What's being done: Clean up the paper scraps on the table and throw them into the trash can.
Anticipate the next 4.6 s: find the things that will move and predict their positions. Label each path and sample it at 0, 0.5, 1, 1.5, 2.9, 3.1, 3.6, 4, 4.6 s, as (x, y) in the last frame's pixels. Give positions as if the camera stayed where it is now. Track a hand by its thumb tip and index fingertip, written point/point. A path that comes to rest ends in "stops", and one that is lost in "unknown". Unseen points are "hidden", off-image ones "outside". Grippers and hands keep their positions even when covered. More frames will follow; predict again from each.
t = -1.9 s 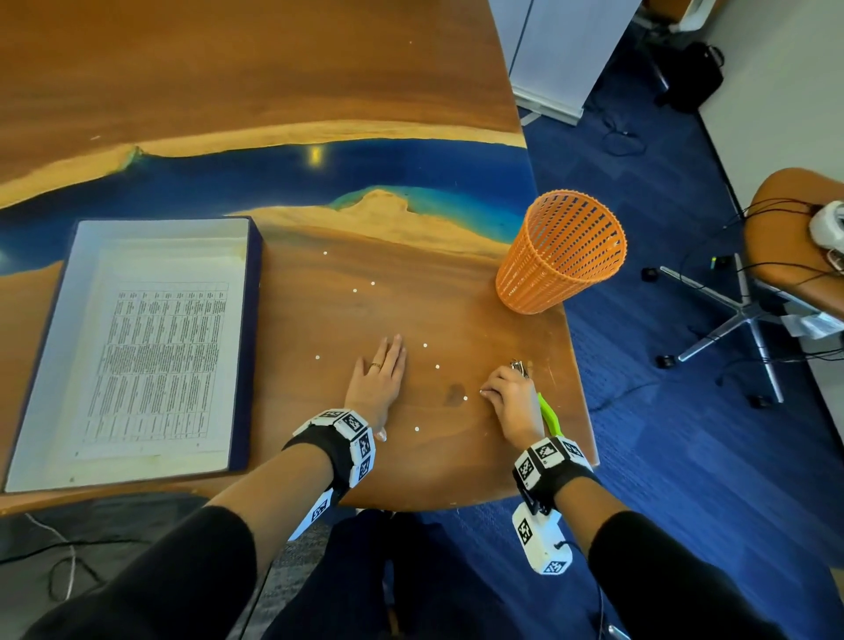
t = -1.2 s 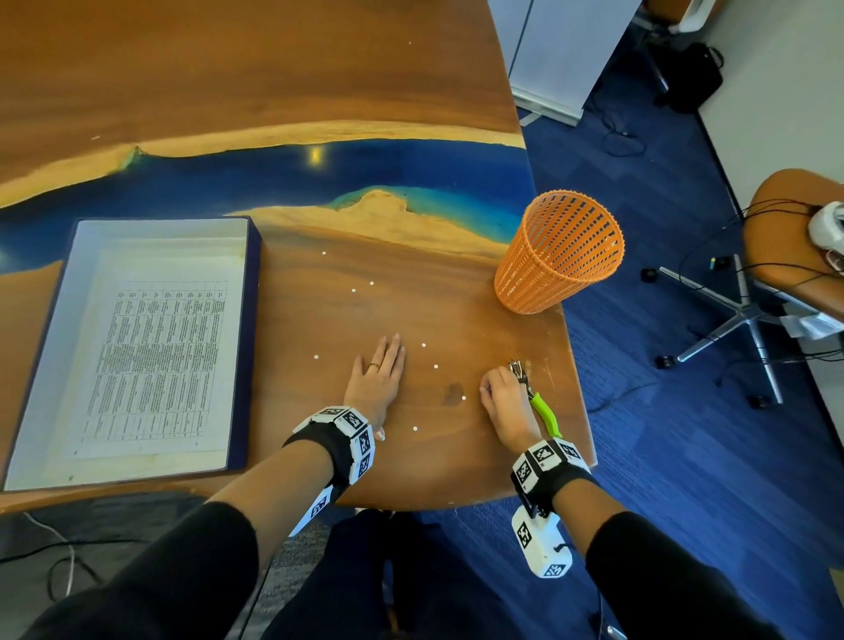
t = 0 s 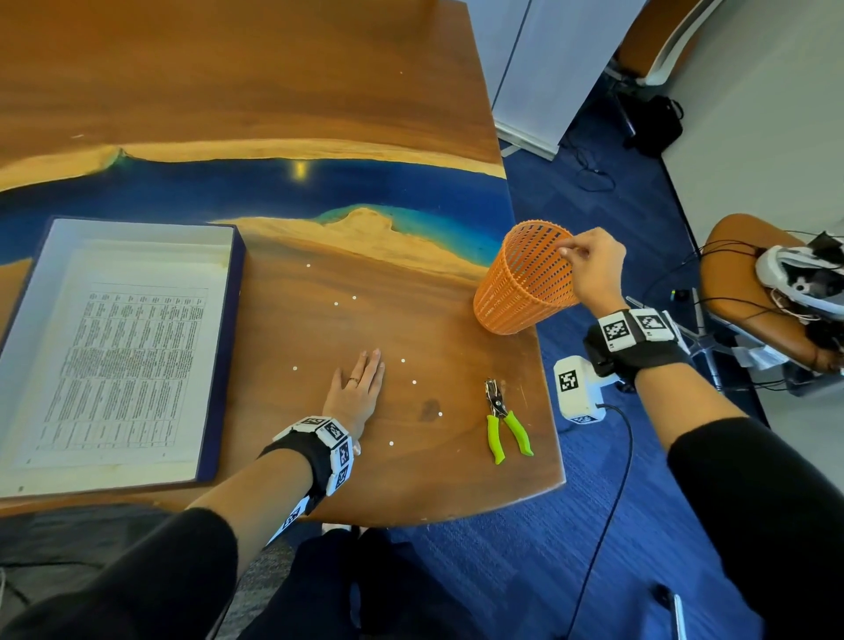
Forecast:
left hand: (356, 439)/(378, 359) (356, 433)/(377, 359) (358, 426)/(378, 360) stops
right hand: (565, 248)/(556, 242) (529, 257)/(536, 262) (449, 420)/(446, 416) (443, 416)/(442, 419) (538, 249)/(545, 246) (543, 261)/(556, 252) (449, 304)/(448, 302) (419, 387)/(414, 380) (418, 379)/(420, 385)

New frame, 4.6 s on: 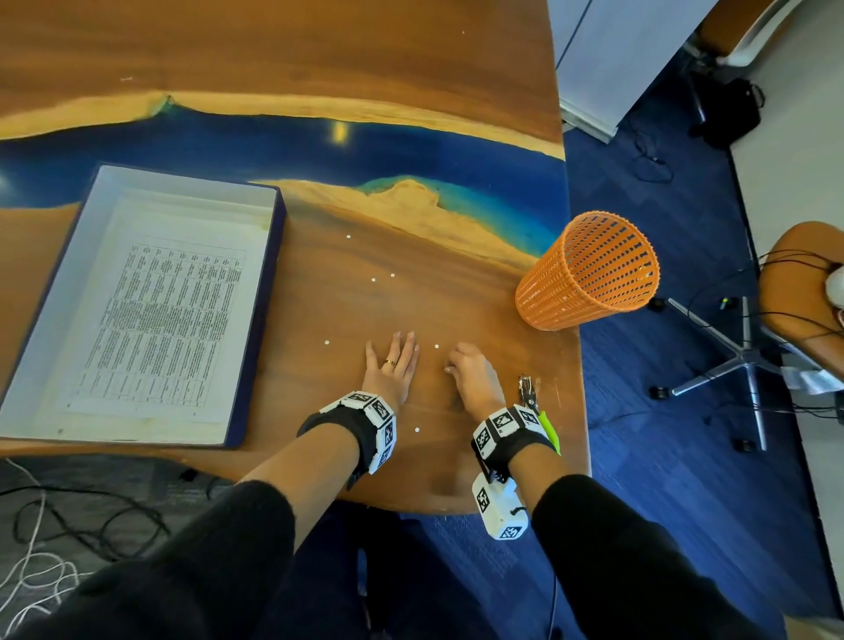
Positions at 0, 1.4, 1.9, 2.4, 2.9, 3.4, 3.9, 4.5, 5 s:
left hand: (386, 404)/(414, 343) (400, 388)/(421, 340) (403, 380)/(423, 340) (397, 387)/(423, 338) (400, 393)/(425, 337) (401, 389)/(424, 337) stops
right hand: (451, 367)/(451, 373) (621, 257)/(622, 250) (591, 244)/(596, 237) (430, 438)/(430, 430) (424, 431)/(420, 431) (428, 423)/(422, 417) (474, 359)/(472, 354) (611, 251)/(615, 242) (612, 250)/(583, 248)

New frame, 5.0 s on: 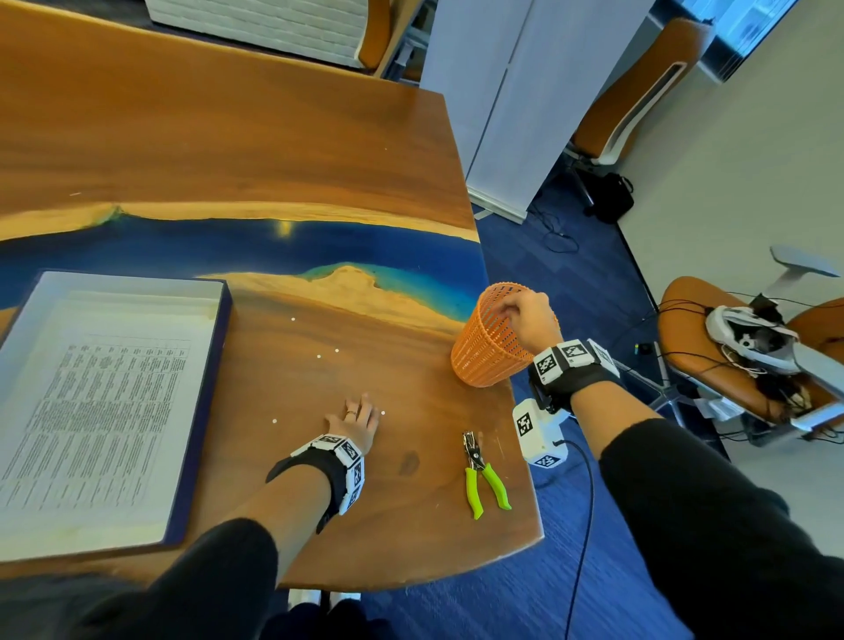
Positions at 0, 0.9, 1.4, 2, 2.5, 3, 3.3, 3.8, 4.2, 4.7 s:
left hand: (353, 455)/(372, 403) (343, 461)/(364, 402) (344, 458)/(365, 401) (346, 457)/(366, 401) (350, 440)/(360, 416) (345, 435)/(361, 415) (350, 450)/(365, 399) (290, 467)/(278, 375) (253, 491)/(231, 429) (243, 444)/(235, 390)
right hand: (517, 312)/(495, 312) (385, 414)/(383, 408) (387, 412)/(388, 415) (395, 392)/(394, 391) (483, 300)/(479, 298) (520, 309)/(518, 310) (505, 286)/(509, 298) (339, 358)/(337, 358) (276, 424)/(277, 424) (274, 420)/(281, 421)

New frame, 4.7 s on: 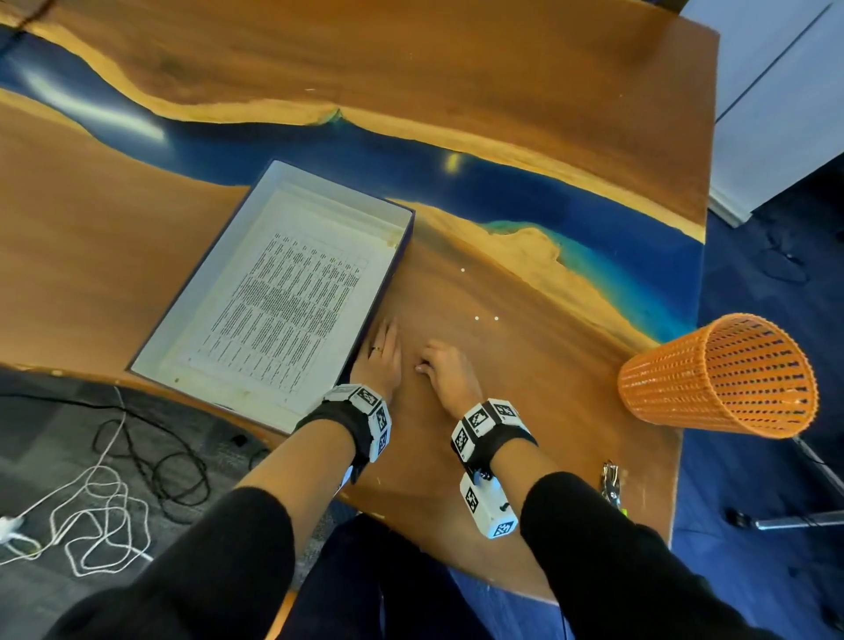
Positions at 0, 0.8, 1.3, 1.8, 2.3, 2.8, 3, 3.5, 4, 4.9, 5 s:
left hand: (386, 377)/(393, 324) (421, 381)/(444, 333) (470, 420)/(505, 357) (469, 437)/(502, 356) (458, 404)/(460, 316) (449, 373)/(460, 306) (450, 375)/(460, 306) (447, 371)/(458, 307) (450, 376)/(464, 311) (511, 448)/(546, 383) (510, 443)/(546, 382)
right hand: (420, 367)/(425, 370) (506, 336)/(501, 333) (779, 344)/(768, 340) (781, 362)/(771, 365) (602, 284)/(598, 287) (503, 317)/(502, 317) (498, 317)/(497, 318) (503, 315)/(500, 321) (519, 315)/(517, 312) (791, 368)/(793, 365) (786, 375)/(796, 371)

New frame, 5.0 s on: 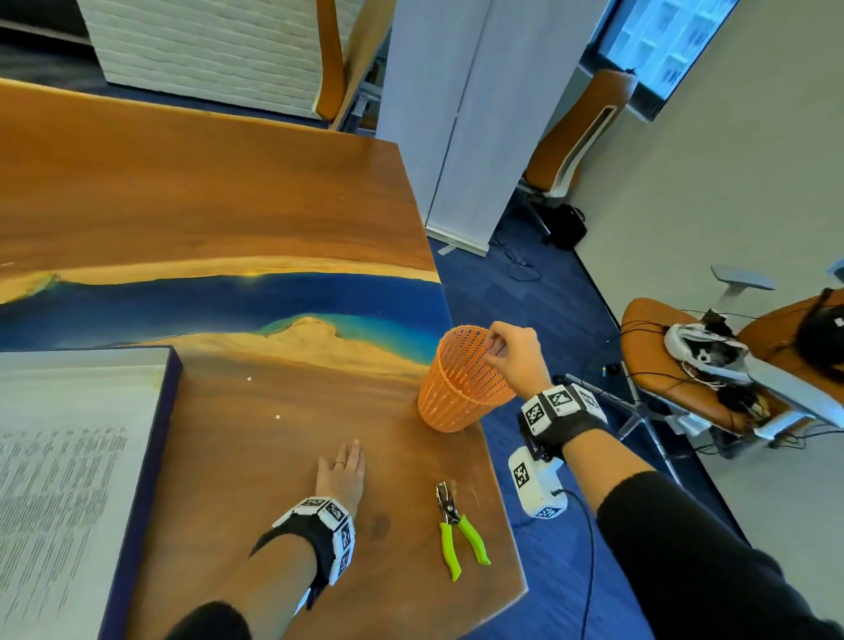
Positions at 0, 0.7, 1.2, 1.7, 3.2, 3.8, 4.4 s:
left hand: (349, 518)/(360, 444) (337, 515)/(343, 435) (257, 493)/(230, 421) (258, 471)/(233, 401) (249, 376)/(244, 375) (241, 382)/(243, 377) (263, 362)/(269, 363)
right hand: (490, 359)/(491, 354) (425, 325)/(431, 332) (294, 389)/(292, 391) (279, 417)/(280, 418) (286, 398)/(287, 404) (285, 400)/(286, 405) (329, 376)/(325, 379)

